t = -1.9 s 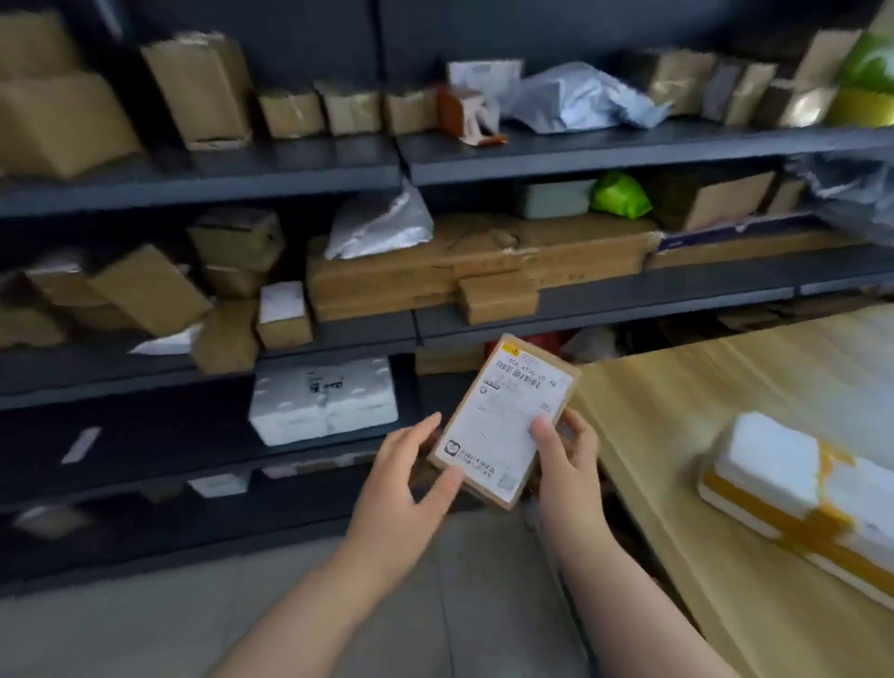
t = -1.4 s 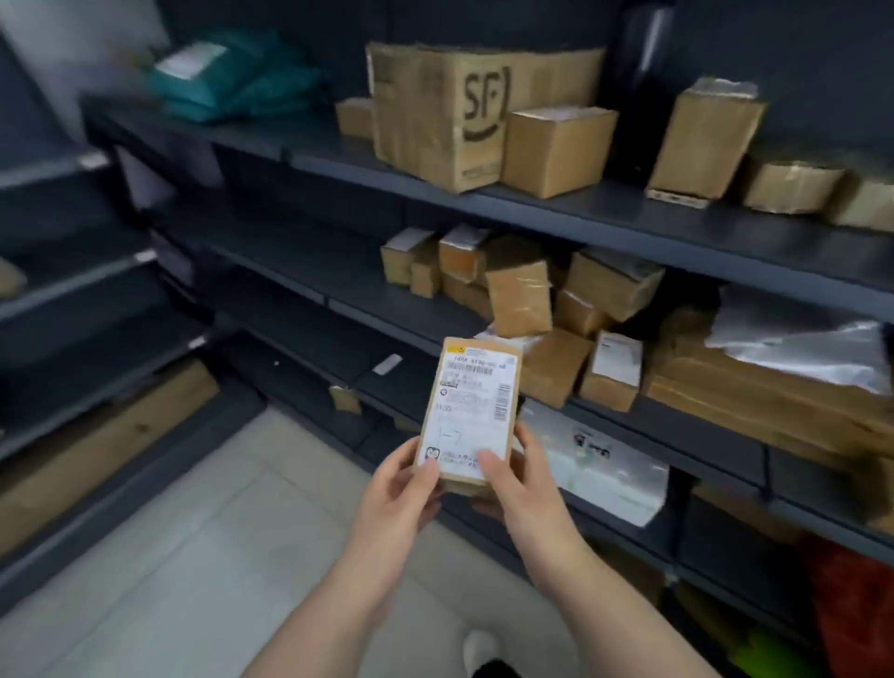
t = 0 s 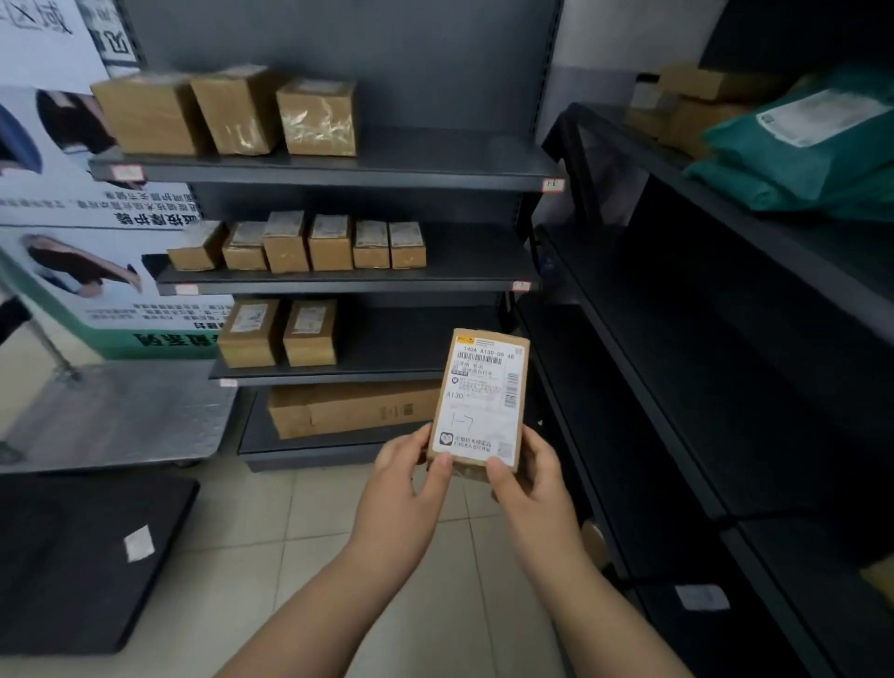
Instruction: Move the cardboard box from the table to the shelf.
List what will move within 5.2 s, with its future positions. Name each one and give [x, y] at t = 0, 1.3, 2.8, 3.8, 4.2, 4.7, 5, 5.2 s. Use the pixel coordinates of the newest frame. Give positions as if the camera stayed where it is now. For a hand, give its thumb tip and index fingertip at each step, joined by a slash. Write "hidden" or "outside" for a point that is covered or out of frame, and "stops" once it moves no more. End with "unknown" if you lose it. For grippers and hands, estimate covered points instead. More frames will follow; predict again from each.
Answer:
small cardboard box labeled 1-7: [479, 401] [453, 257] [453, 249] stops
left hand: [445, 452]/[441, 412] [443, 270]/[444, 255] [457, 292]/[456, 262] [527, 427]/[553, 415] outside unknown
right hand: [485, 459]/[507, 420] [464, 261]/[467, 261] [467, 295]/[473, 274] [554, 458]/[618, 473] outside unknown

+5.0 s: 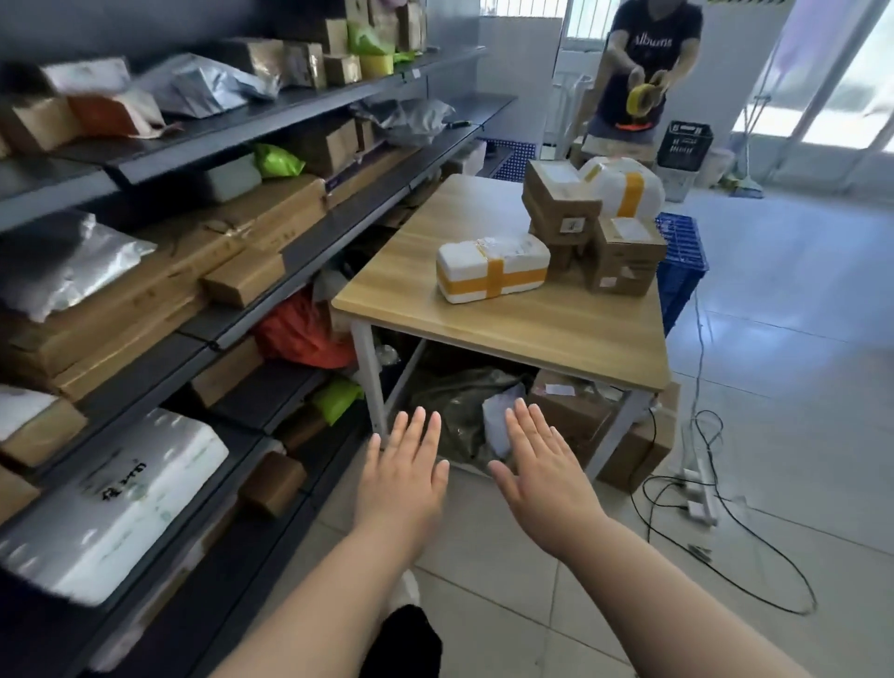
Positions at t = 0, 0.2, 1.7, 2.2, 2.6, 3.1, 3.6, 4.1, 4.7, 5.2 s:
oblong white foam box with yellow tape: [492, 267] [492, 267] [474, 276] [310, 295] outside hidden hidden hidden hidden hidden
left hand: [442, 449]/[431, 400] [436, 371]/[429, 335] [457, 266]/[444, 272] [320, 319]/[291, 321] [100, 636]/outside outside unknown
right hand: [490, 453]/[511, 398] [480, 364]/[500, 326] [475, 268]/[480, 279] [342, 313]/[332, 294] [95, 592]/[51, 560] outside unknown

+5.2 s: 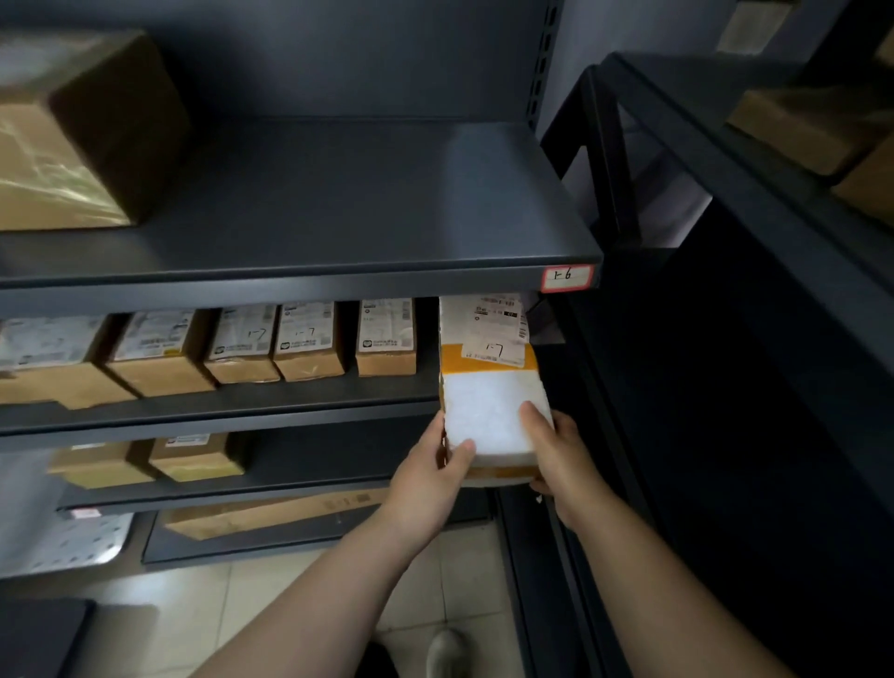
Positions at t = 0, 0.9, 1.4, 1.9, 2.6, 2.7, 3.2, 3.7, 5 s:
oblong white foam box with yellow tape: [492, 387] [486, 362] [483, 339] [469, 335] stops
left hand: [472, 437]/[462, 399] [480, 456]/[472, 417] [472, 380]/[470, 331] [452, 418]/[452, 372] [553, 610]/[617, 573] outside unknown
right hand: [525, 402]/[534, 398] [493, 452]/[506, 409] [486, 383]/[497, 333] [512, 436]/[528, 386] outside outside unknown

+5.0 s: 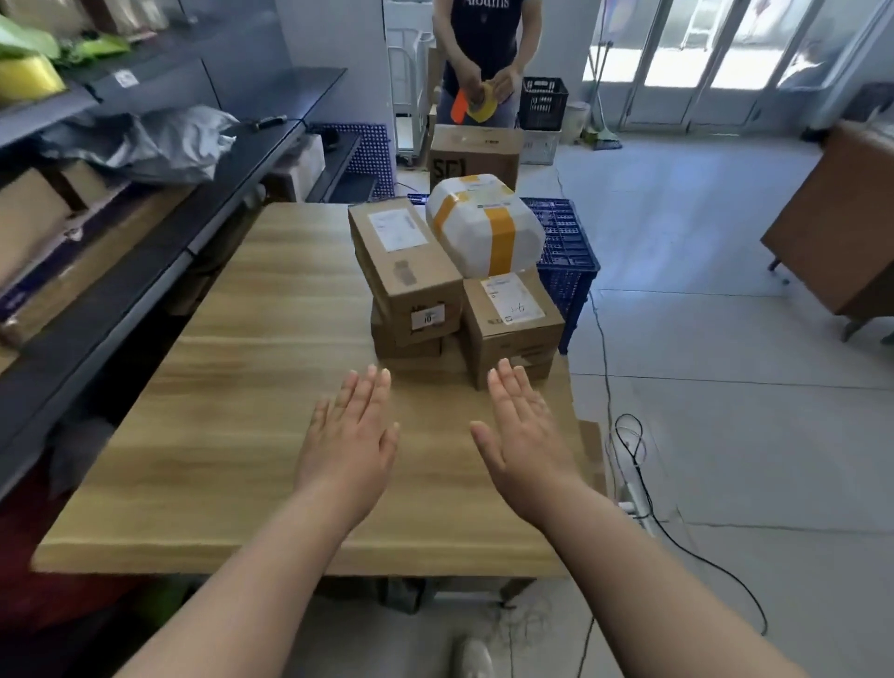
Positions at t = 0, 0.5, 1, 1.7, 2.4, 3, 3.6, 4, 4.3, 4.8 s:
long cardboard box labeled 1-8: [405, 266] [405, 266] [404, 256] [281, 255] hidden hidden hidden hidden hidden hidden
left hand: [391, 413]/[376, 358] [382, 323]/[355, 295] [386, 287]/[378, 274] [287, 329]/[261, 301] unknown
right hand: [473, 415]/[494, 361] [446, 296]/[464, 266] [422, 277]/[443, 273] [345, 285]/[360, 267] unknown

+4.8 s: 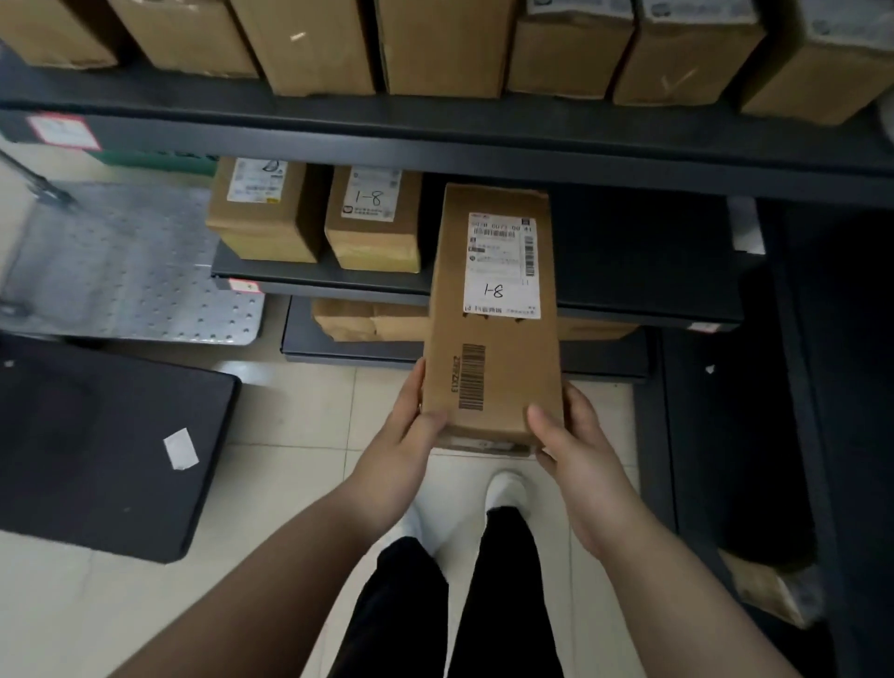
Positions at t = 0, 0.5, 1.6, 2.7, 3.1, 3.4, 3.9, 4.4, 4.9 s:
long cardboard box labeled 1-8: [493, 319] [499, 256] [486, 214] [486, 214] [486, 214] hidden hidden hidden hidden
left hand: [442, 401]/[432, 349] [472, 328]/[449, 296] [471, 295]/[469, 244] [449, 321]/[501, 238] unknown
right hand: [531, 406]/[542, 370] [519, 324]/[528, 299] [495, 298]/[513, 253] [532, 359]/[577, 314] unknown

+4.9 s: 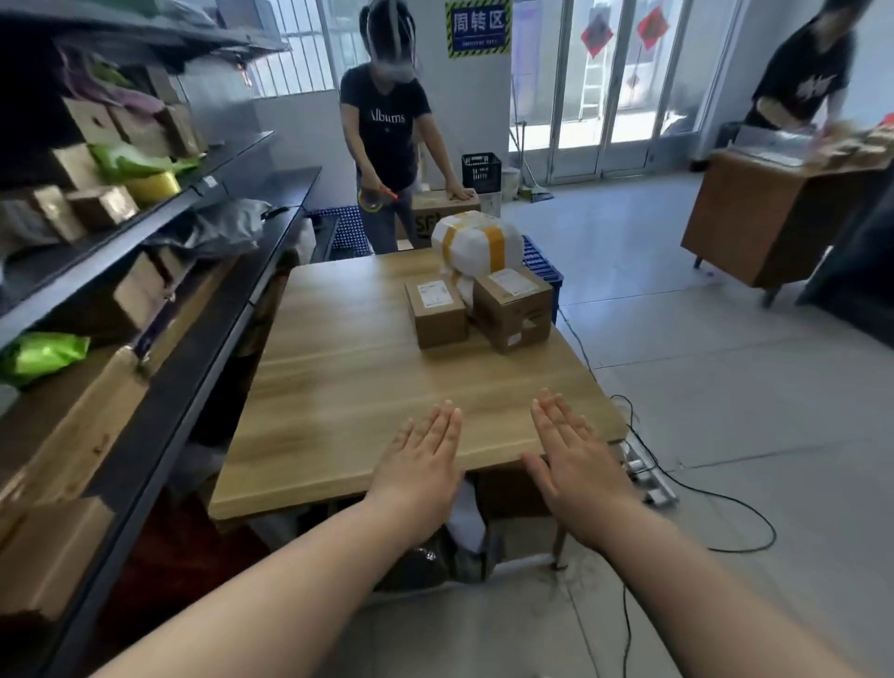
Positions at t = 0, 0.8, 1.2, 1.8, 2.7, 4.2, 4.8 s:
left hand: [462, 453]/[455, 399] [458, 331]/[448, 305] [470, 308]/[463, 291] [453, 316]/[445, 306] [428, 317]/[421, 326] unknown
right hand: [519, 442]/[535, 390] [505, 310]/[509, 286] [528, 294]/[539, 277] [493, 283]/[494, 266] [451, 309]/[463, 315] unknown

